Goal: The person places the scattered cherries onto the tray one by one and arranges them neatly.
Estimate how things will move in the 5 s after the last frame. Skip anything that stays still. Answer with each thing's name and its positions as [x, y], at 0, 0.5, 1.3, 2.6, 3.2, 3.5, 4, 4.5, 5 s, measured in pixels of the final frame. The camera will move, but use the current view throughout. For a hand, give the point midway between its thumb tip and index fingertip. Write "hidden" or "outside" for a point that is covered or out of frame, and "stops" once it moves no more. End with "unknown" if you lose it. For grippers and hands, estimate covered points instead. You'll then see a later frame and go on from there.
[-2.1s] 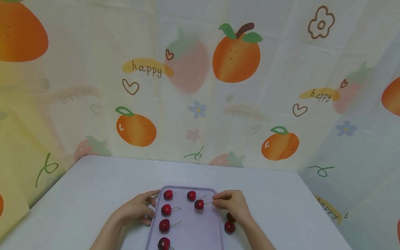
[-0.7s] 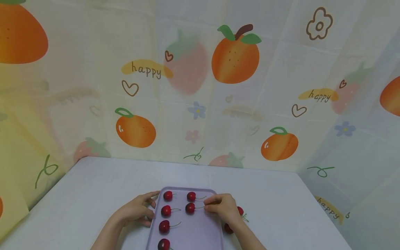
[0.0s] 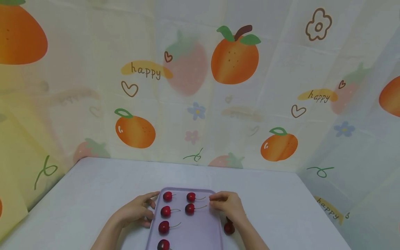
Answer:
red cherry with stem: [229, 219] [229, 219] [229, 219] [229, 219] [230, 218] [230, 218] [229, 213] [226, 208] [218, 209]
right hand: [206, 200] [220, 194] [240, 201] [240, 213] [240, 212] [240, 210] [240, 205] [238, 201] [230, 201]

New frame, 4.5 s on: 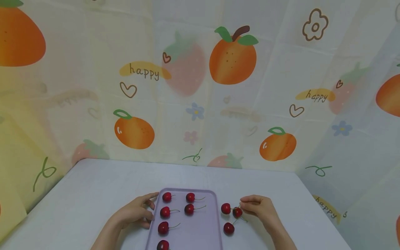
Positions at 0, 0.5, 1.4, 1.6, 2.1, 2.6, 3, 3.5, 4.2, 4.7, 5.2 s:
red cherry with stem: [226, 208] [218, 209] [198, 219] [196, 220] [189, 224] stops
right hand: [237, 201] [229, 201] [209, 208] [207, 209] [201, 211] [200, 213] [200, 215] [204, 215] [221, 207] [236, 205] [242, 209]

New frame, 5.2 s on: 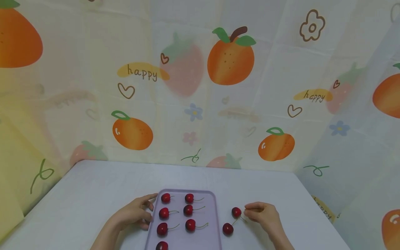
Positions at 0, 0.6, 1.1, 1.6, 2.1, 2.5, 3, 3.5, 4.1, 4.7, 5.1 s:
red cherry with stem: [236, 212] [236, 212] [236, 212] [236, 212] [236, 212] [235, 212] [234, 211] [233, 206] [225, 205] [210, 213] [199, 221]
right hand: [241, 209] [241, 216] [240, 219] [240, 220] [239, 219] [239, 218] [239, 216] [237, 212] [229, 211] [215, 217] [205, 223]

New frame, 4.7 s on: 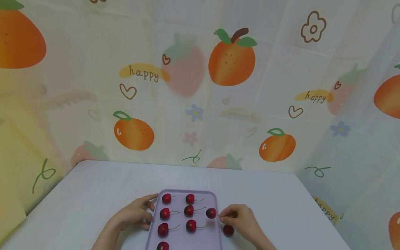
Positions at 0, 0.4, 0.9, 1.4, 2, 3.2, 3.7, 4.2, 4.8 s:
red cherry with stem: [211, 213] [200, 221] [193, 231] [191, 239] [192, 240] [193, 244] stops
right hand: [215, 217] [206, 224] [201, 231] [198, 239] [199, 241] [207, 222] [228, 209] [234, 213] [234, 218]

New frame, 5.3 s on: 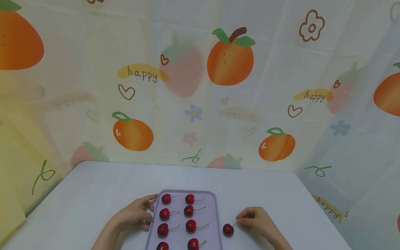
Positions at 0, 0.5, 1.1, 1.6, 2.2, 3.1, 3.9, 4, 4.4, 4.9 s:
dark red cherry with stem: [228, 230] [227, 231] [236, 240] [225, 225] [212, 234] hidden hidden hidden hidden hidden
right hand: [234, 219] [234, 220] [231, 220] [227, 219] [221, 225] [203, 246] [207, 243] [207, 243] [209, 241] unknown

